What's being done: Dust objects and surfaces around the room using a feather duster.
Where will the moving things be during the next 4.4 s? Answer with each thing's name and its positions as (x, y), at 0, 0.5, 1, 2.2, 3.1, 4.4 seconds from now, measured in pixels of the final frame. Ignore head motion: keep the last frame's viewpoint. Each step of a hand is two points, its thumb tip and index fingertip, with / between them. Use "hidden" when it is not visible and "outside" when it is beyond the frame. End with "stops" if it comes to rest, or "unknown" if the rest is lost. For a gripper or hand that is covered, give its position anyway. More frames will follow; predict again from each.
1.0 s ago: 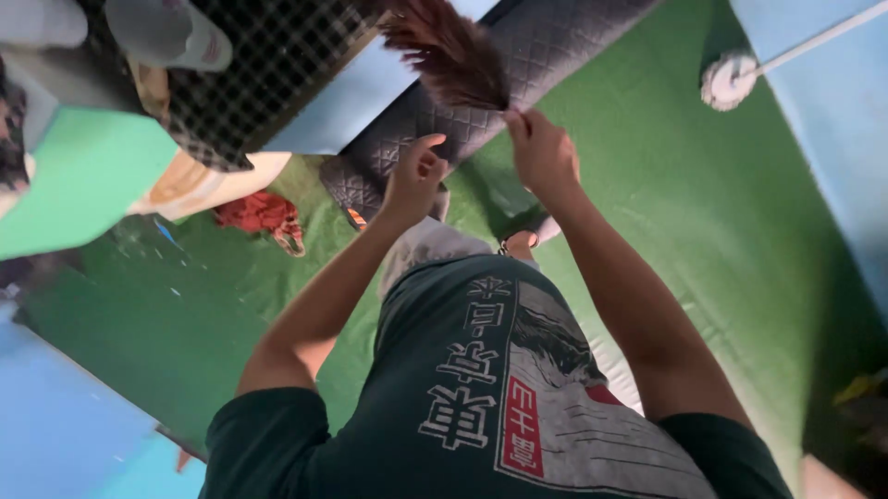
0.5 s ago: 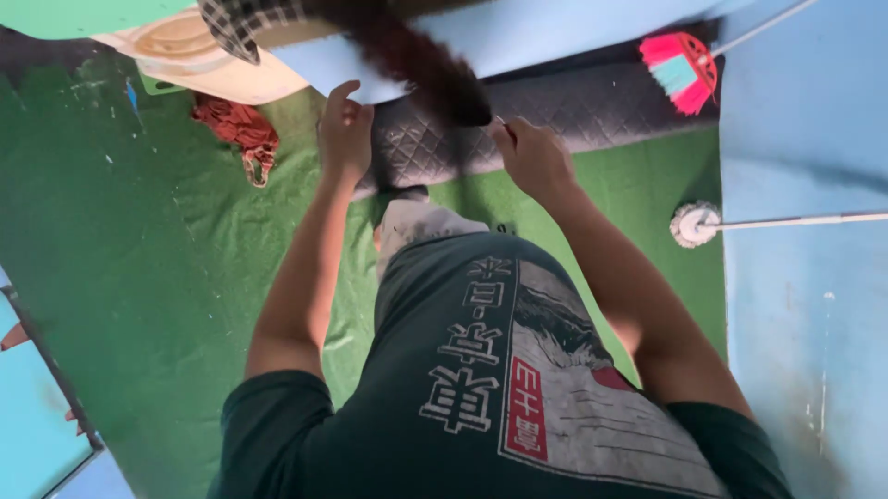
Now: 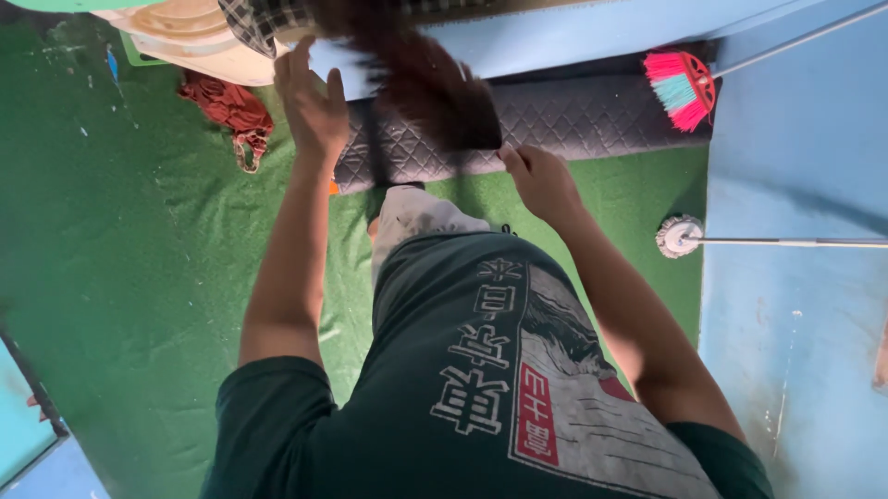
brown feather duster: (430, 86) (615, 83) outside (767, 76) (755, 100) (611, 13)
left hand: (333, 73)/(309, 35) (361, 80)/(337, 20) (439, 131)/(439, 87) (575, 226)/(591, 190) (639, 59)/(675, 30) (506, 114)/(517, 70)
right hand: (506, 146)/(515, 166) (616, 166)/(615, 177) outside/(646, 10) (716, 157)/(712, 165) (720, 180)/(713, 187) (650, 104)/(657, 105)

